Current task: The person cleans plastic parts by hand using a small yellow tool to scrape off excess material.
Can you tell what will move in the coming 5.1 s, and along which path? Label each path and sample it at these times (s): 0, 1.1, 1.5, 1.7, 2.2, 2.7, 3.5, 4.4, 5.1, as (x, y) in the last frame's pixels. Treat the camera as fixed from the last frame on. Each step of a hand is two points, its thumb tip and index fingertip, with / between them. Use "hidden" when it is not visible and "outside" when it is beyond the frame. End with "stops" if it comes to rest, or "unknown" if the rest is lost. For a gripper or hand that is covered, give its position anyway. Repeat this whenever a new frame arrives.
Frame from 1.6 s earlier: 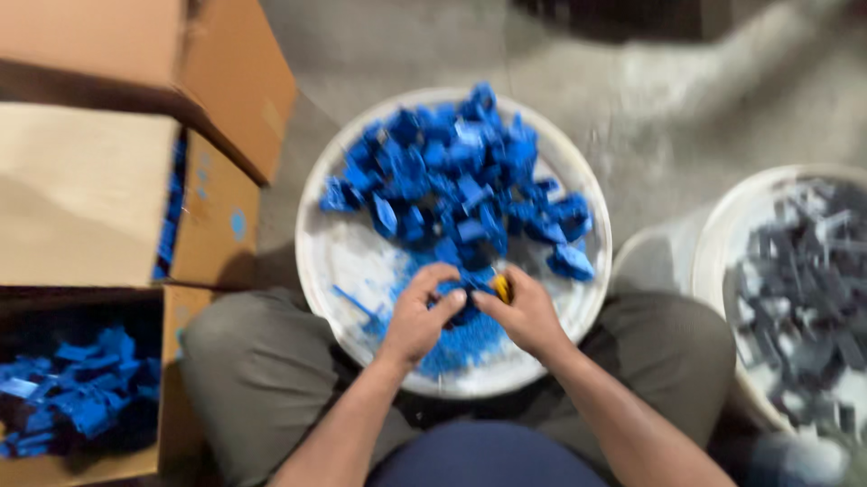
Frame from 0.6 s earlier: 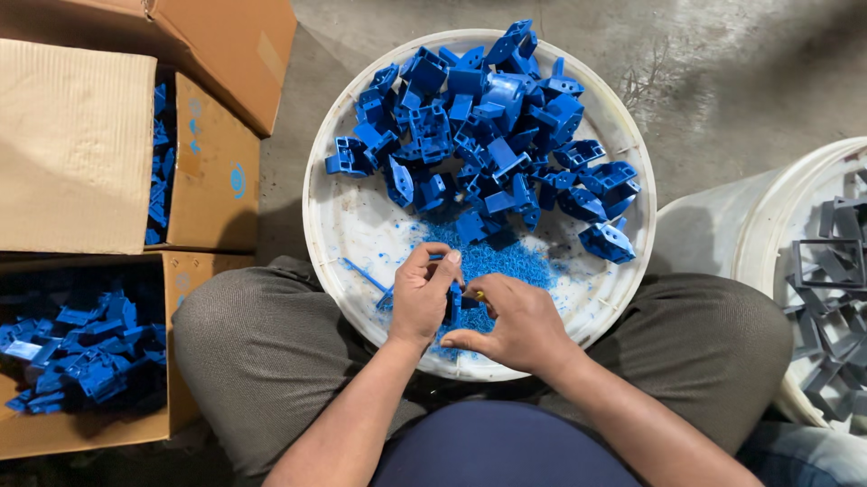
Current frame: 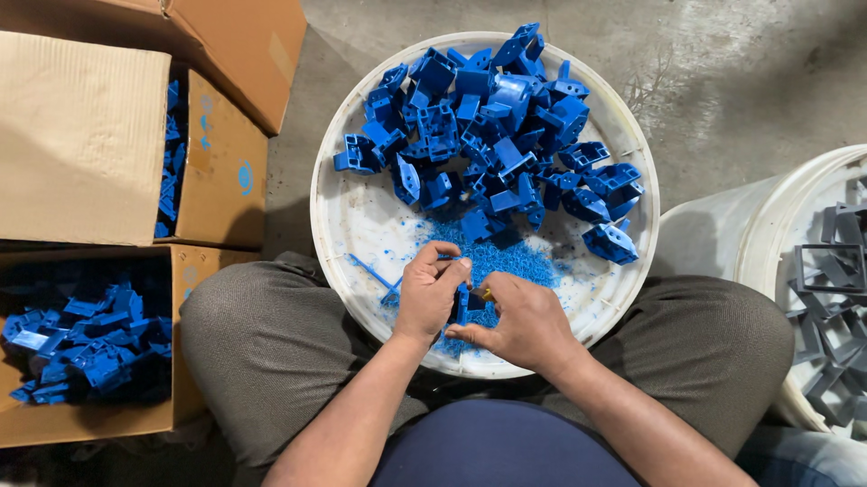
small yellow scraping tool: (484, 294) (483, 306) (483, 305) (486, 305) (489, 301) (488, 308) (485, 313) (501, 280) (491, 283)
left hand: (466, 262)/(462, 255) (471, 259)/(468, 258) (477, 259)/(473, 259) (476, 259)/(473, 259) (472, 254)/(465, 254) (472, 254)/(467, 256) (471, 255)/(464, 258) (451, 253)/(458, 271) (455, 254)/(460, 273)
right hand: (450, 338)/(489, 301) (446, 332)/(489, 315) (450, 330)/(487, 309) (452, 332)/(494, 317) (451, 329)/(496, 311) (452, 328)/(498, 319) (449, 328)/(498, 325) (465, 318)/(503, 289) (454, 329)/(494, 288)

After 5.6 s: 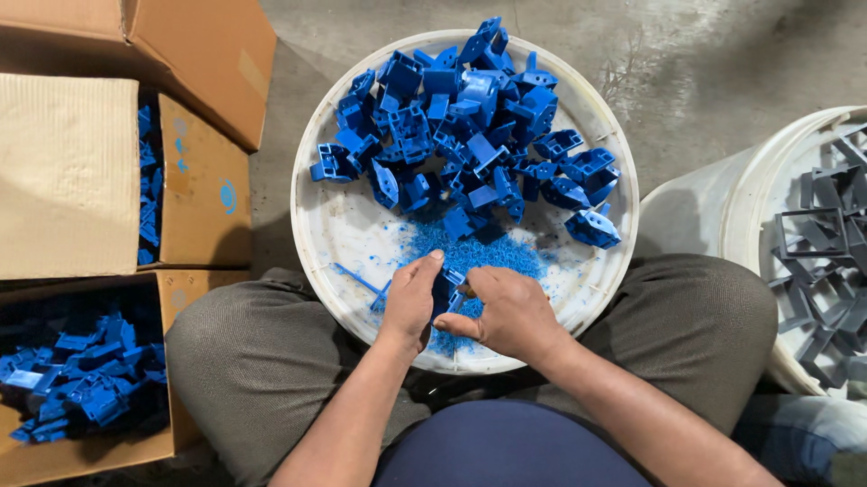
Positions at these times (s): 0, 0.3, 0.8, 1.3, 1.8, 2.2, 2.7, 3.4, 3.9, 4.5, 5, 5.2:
blue plastic part: (444, 292) (446, 294) (450, 287) (446, 277) (442, 272) (440, 269) (441, 290) (446, 293) (446, 293) (448, 293) (448, 293) (455, 294)
left hand: (438, 252)/(442, 275) (438, 254)/(445, 276) (438, 251)/(444, 278) (451, 271)/(443, 271) (452, 277)/(444, 276) (454, 274)/(444, 276) (425, 245)/(438, 274) (441, 249)/(437, 279) (443, 247)/(437, 278) (445, 247)/(436, 279) (450, 247)/(454, 265) (455, 249)/(457, 271)
right hand: (437, 330)/(478, 297) (436, 328)/(480, 297) (448, 309)/(482, 309) (445, 303)/(482, 294) (447, 300)/(482, 293) (451, 299)/(484, 301) (462, 298)/(457, 291) (458, 304)/(461, 296) (457, 305)/(461, 295) (463, 293)/(462, 287) (448, 325)/(470, 279) (449, 328)/(477, 282)

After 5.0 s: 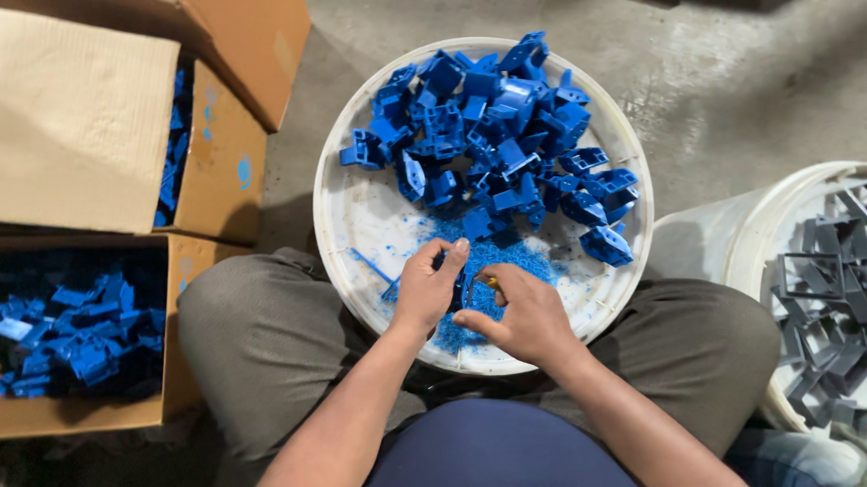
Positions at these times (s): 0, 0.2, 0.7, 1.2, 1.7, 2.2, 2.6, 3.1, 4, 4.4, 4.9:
small yellow scraping tool: (492, 281) (491, 279) (483, 285) (485, 285) (486, 289) (484, 292) (484, 300) stops
right hand: (457, 320)/(482, 277) (455, 324)/(486, 282) (452, 336)/(485, 289) (452, 332)/(488, 293) (448, 328)/(489, 295) (447, 325)/(490, 301) (448, 325)/(491, 307) stops

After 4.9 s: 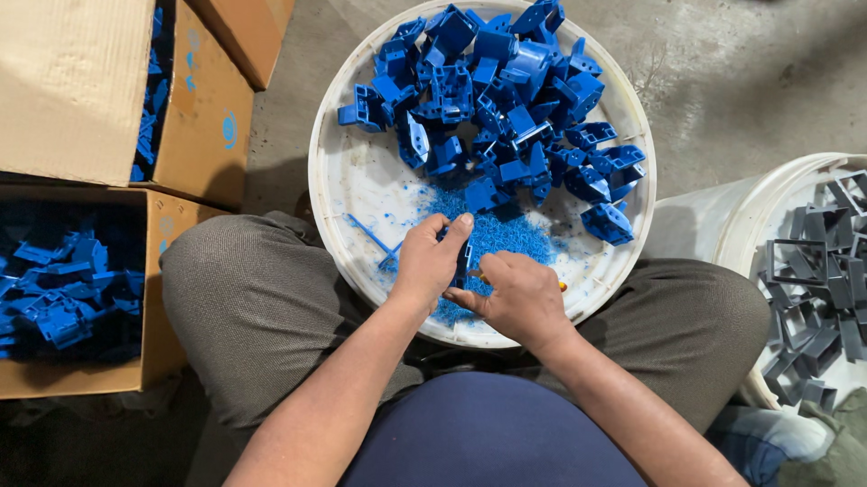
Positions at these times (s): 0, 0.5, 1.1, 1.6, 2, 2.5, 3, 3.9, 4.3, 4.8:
blue plastic part: (461, 265) (458, 258) (456, 247) (459, 244) (458, 255) (459, 256) (452, 256) (459, 253) stops
small yellow scraping tool: (484, 276) (484, 282) (489, 267) (488, 270) (490, 259) (488, 260) (483, 260) (502, 259) (488, 268) (488, 281)
left hand: (467, 218)/(463, 244) (456, 211)/(454, 238) (430, 208)/(448, 228) (433, 210)/(442, 224) (452, 215)/(447, 233) (452, 216)/(446, 237) (450, 215)/(445, 234) (452, 222)/(456, 227) (454, 215)/(451, 238) (450, 214)/(452, 230)
right hand: (445, 297)/(490, 283) (449, 291)/(493, 291) (458, 274)/(487, 281) (459, 271)/(482, 279) (451, 285)/(484, 265) (451, 283)/(486, 263) (449, 284)/(486, 264) (467, 271)/(495, 267) (455, 288)/(484, 269) (455, 287)/(496, 293)

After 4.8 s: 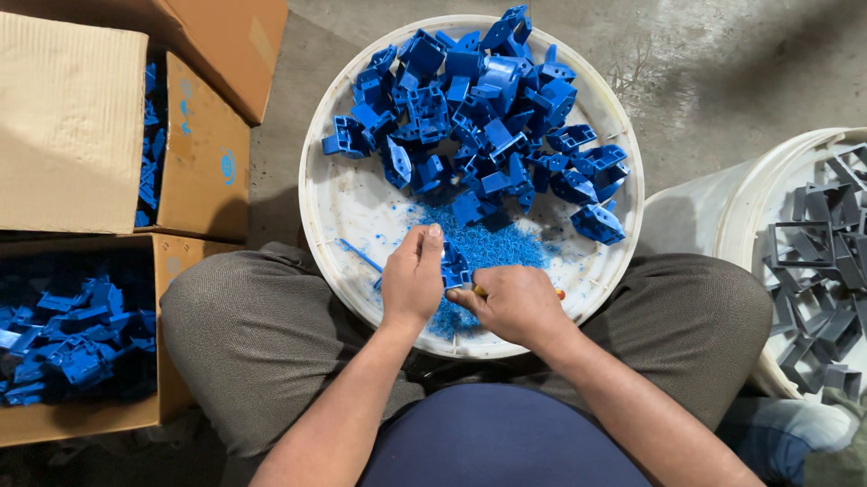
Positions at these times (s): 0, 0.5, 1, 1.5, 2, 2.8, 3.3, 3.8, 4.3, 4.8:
blue plastic part: (454, 269) (474, 264) (480, 285) (455, 284) (462, 297) (463, 300) (463, 302) (461, 298) stops
small yellow scraping tool: (481, 291) (505, 274) (511, 272) (505, 269) (484, 280) (486, 288) (484, 304) (484, 314) (496, 276) (487, 284)
left hand: (436, 229)/(443, 243) (468, 237)/(453, 231) (473, 253)/(472, 247) (443, 248)/(446, 256) (457, 256)/(458, 263) (460, 258)/(458, 266) (459, 260)/(456, 268) (457, 259)/(453, 266) (440, 251)/(459, 269) (447, 255)/(460, 276)
right hand: (449, 299)/(491, 302) (480, 274)/(496, 282) (484, 265)/(487, 269) (497, 277)/(489, 259) (453, 339)/(480, 282) (452, 334)/(483, 291) (452, 333)/(492, 312) (453, 330)/(497, 322) (465, 308)/(484, 280) (455, 311)/(489, 293)

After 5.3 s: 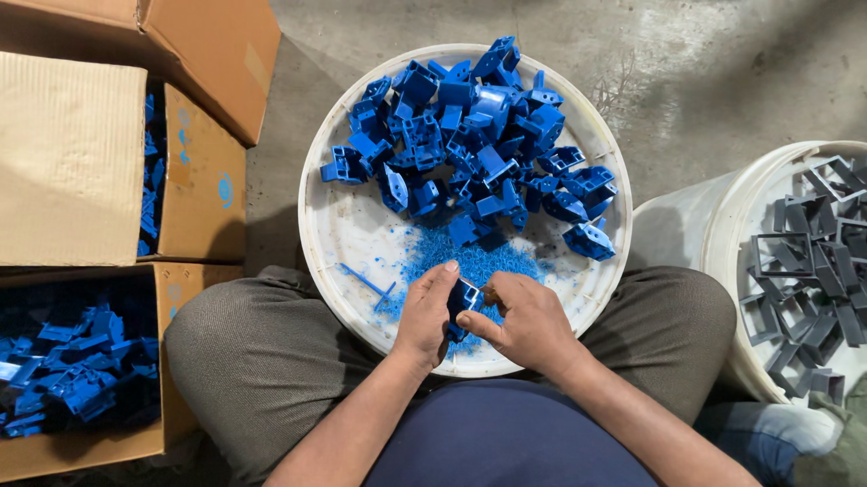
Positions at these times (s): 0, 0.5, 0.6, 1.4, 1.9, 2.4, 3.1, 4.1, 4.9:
blue plastic part: (462, 306) (463, 304) (465, 306) (469, 301) (466, 294) (469, 293) (463, 292) (457, 285) (455, 311)
left hand: (450, 264)/(458, 285) (455, 265)/(462, 292) (457, 266)/(462, 291) (460, 265)/(453, 296) (448, 262)/(453, 290) (454, 264)/(451, 291) (463, 282)/(455, 282) (460, 274)/(455, 274) (463, 272)/(459, 287)
right hand: (457, 321)/(493, 302) (457, 322)/(490, 303) (457, 323)/(492, 309) (461, 328)/(498, 317) (459, 322)/(494, 295) (463, 314)/(495, 308) (460, 316)/(490, 305) (461, 305)/(494, 305) (453, 352)/(490, 306)

